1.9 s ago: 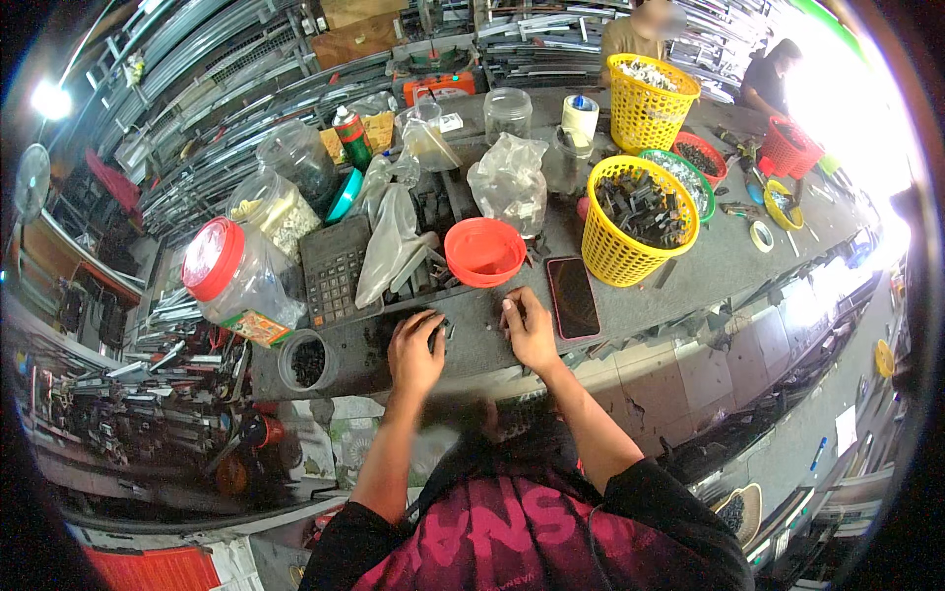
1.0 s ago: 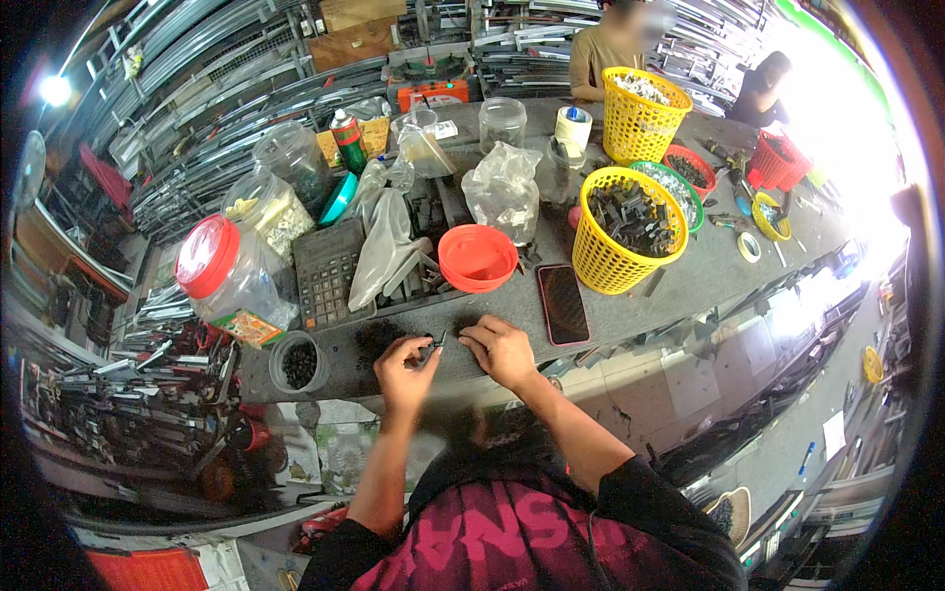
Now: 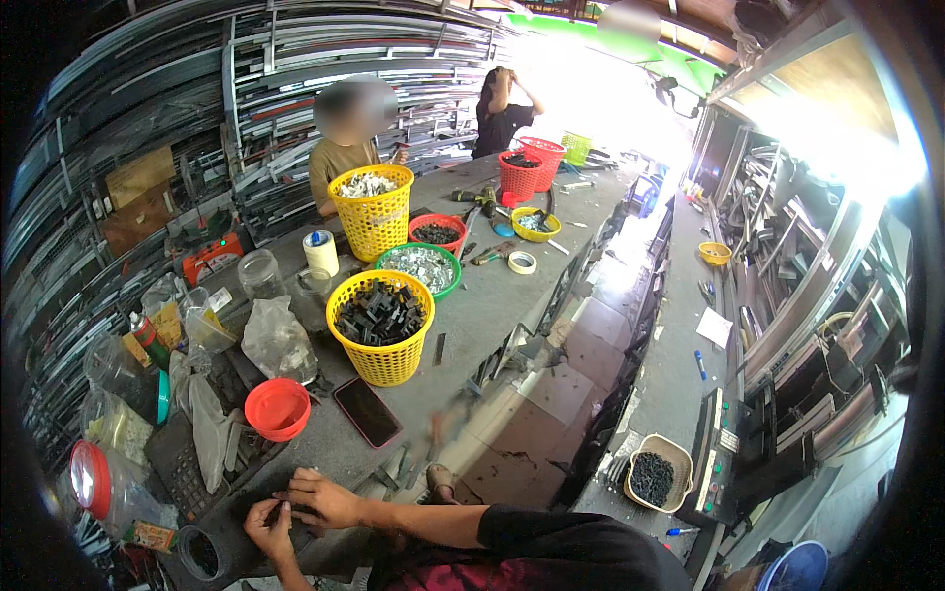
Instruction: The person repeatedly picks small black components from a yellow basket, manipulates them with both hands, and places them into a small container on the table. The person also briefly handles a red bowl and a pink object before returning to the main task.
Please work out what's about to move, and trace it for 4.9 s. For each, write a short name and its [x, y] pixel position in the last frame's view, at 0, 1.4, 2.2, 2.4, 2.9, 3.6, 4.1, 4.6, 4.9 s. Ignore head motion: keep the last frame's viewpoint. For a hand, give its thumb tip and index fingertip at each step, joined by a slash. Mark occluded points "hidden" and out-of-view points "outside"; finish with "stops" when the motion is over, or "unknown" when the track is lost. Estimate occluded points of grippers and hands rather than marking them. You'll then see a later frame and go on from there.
left hand: [284, 503]/[277, 503] [299, 516]/[293, 515] [296, 511]/[292, 510] [295, 514]/[291, 512] [288, 513]/[285, 514] [278, 507]/[277, 509] [275, 509]/[274, 499] [277, 510]/[274, 506] [279, 512]/[276, 510]

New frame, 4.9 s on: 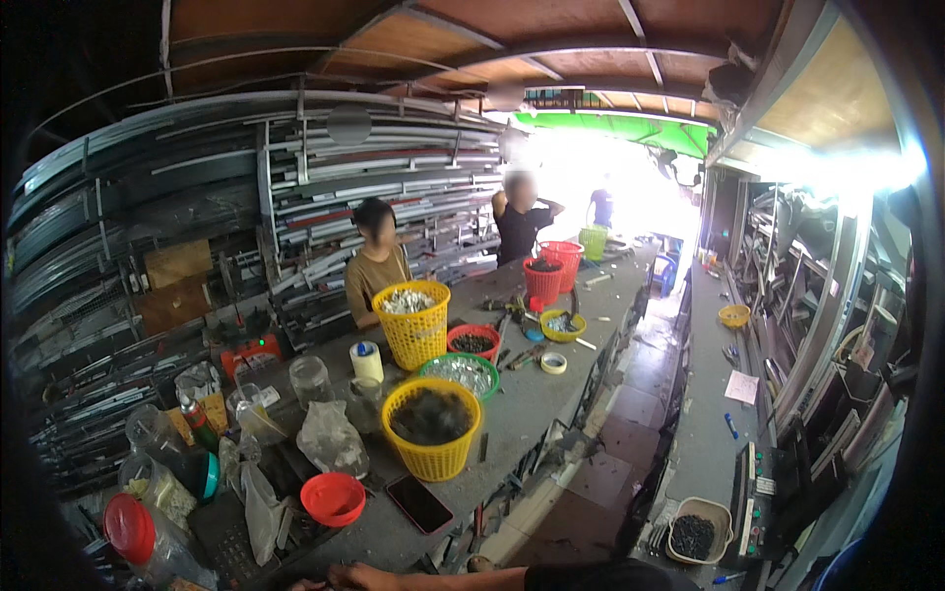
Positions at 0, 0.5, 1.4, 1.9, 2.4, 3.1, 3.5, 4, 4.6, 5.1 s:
small black plastic component: [325, 584] [327, 585] [330, 583] [329, 576] [333, 582] [347, 581] [350, 548] hidden hidden hidden
left hand: [327, 588]/[323, 587] [329, 589]/[323, 589] [331, 585]/[321, 587] [329, 582]/[320, 576] [334, 584]/[326, 581] [343, 575]/[340, 579] [349, 546]/[347, 544] outside outside outside/[366, 588]
right hand: outside/[336, 586] [338, 590]/[335, 583] [340, 582]/[339, 578] [338, 580]/[339, 577] [344, 588]/[338, 579] [352, 578]/[353, 577] [373, 543]/[375, 540] outside [351, 566]/[348, 556] [355, 558]/[351, 553]

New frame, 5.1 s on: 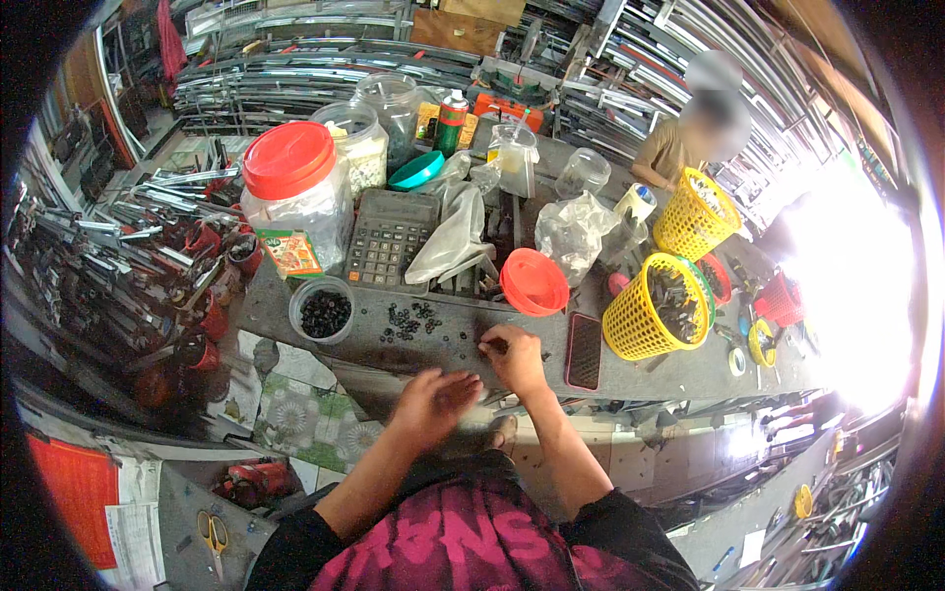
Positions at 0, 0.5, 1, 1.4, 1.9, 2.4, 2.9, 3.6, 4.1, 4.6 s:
left hand: [437, 370]/[466, 376] [444, 374]/[472, 377] [443, 386]/[466, 391] [438, 388]/[462, 388] [430, 384]/[447, 390] [433, 391]/[454, 396] [434, 390]/[455, 396] [390, 384]/[411, 375] [381, 373]/[398, 372] [371, 374]/[389, 364]
right hand: [487, 344]/[490, 338] [494, 336]/[498, 331] [468, 396]/[466, 384] [490, 355]/[495, 350] [459, 375]/[458, 365] [470, 340]/[474, 332] [472, 359]/[476, 351] [416, 372]/[414, 361] [390, 379]/[384, 357] [382, 375]/[379, 357]

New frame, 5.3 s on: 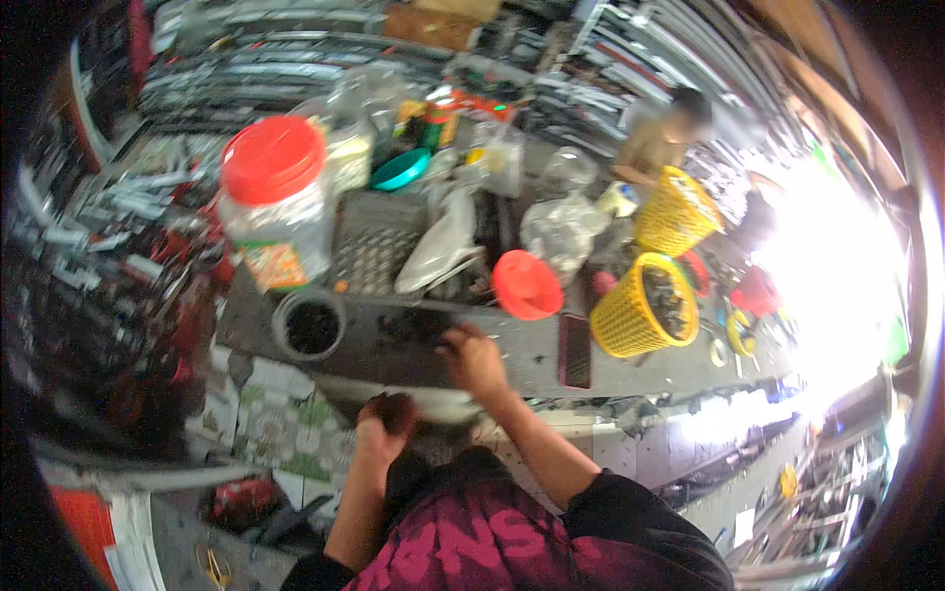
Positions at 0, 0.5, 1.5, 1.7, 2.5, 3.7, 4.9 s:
handful of small black parts: [409, 328] [409, 328] [387, 415] [390, 410] [398, 413] [381, 417] [391, 414]
left hand: [380, 398]/[393, 397] [370, 390]/[385, 385] [371, 394]/[381, 395] [379, 389]/[390, 389] [392, 389]/[417, 380] [373, 396]/[400, 385] [385, 396]/[410, 389]
right hand: [443, 350]/[448, 341] [397, 400]/[387, 378] [402, 351]/[395, 327] [404, 343]/[396, 325] [402, 423]/[389, 406] [415, 349]/[415, 331] [430, 363]/[429, 352]

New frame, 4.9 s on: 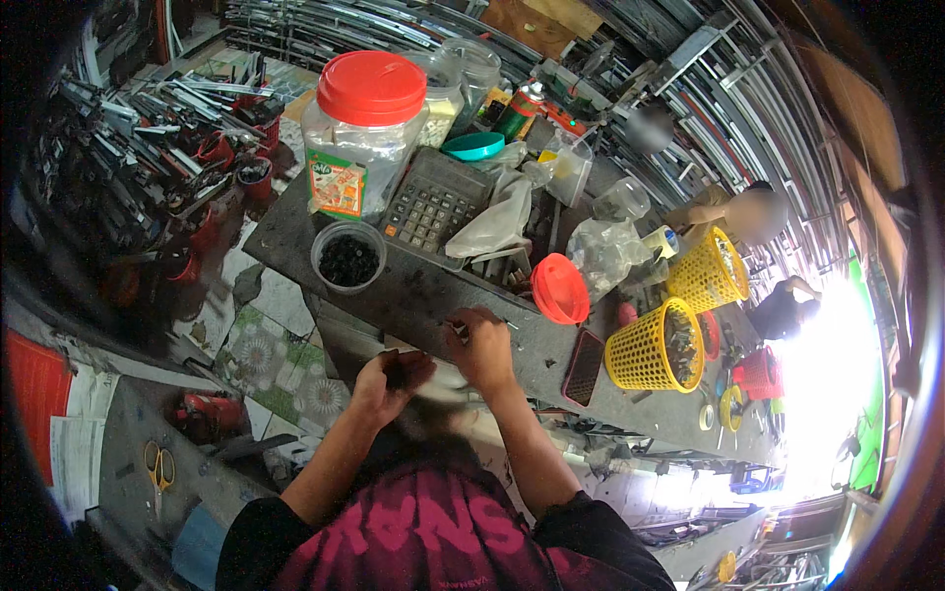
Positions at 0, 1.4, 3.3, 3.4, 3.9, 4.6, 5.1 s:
handful of small black parts: [394, 371] [373, 368] [383, 373] [381, 373] [369, 368] [379, 365] [381, 370]
left hand: [391, 352]/[419, 353] [375, 350]/[391, 348] [379, 351]/[399, 351] [376, 351]/[397, 350] [360, 348]/[379, 347] [373, 348]/[397, 344] [377, 351]/[401, 349]
right hand: [449, 333]/[451, 323] [386, 384]/[384, 370] [400, 361]/[397, 336] [402, 348]/[401, 323] [409, 328]/[403, 306] [407, 348]/[405, 332] [433, 323]/[436, 314]

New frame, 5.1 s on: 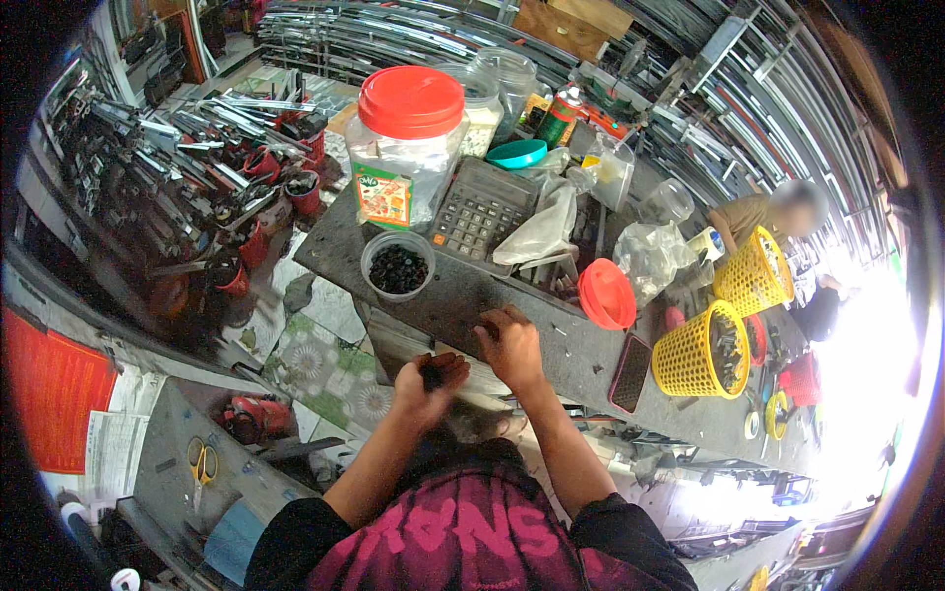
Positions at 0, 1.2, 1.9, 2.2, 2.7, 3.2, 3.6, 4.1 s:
left hand: [426, 357]/[450, 355] [422, 355]/[441, 352] [412, 353]/[425, 356] [419, 356]/[416, 370] [419, 357]/[426, 362] [413, 357]/[407, 375] [397, 355]/[394, 370] [446, 373]/[457, 377]
right hand: [482, 329]/[484, 320] [442, 340]/[444, 327] [462, 331]/[460, 314] [492, 308]/[499, 295] [467, 323]/[469, 316] [444, 289]/[446, 279] [419, 314]/[423, 306] [454, 411]/[452, 397]

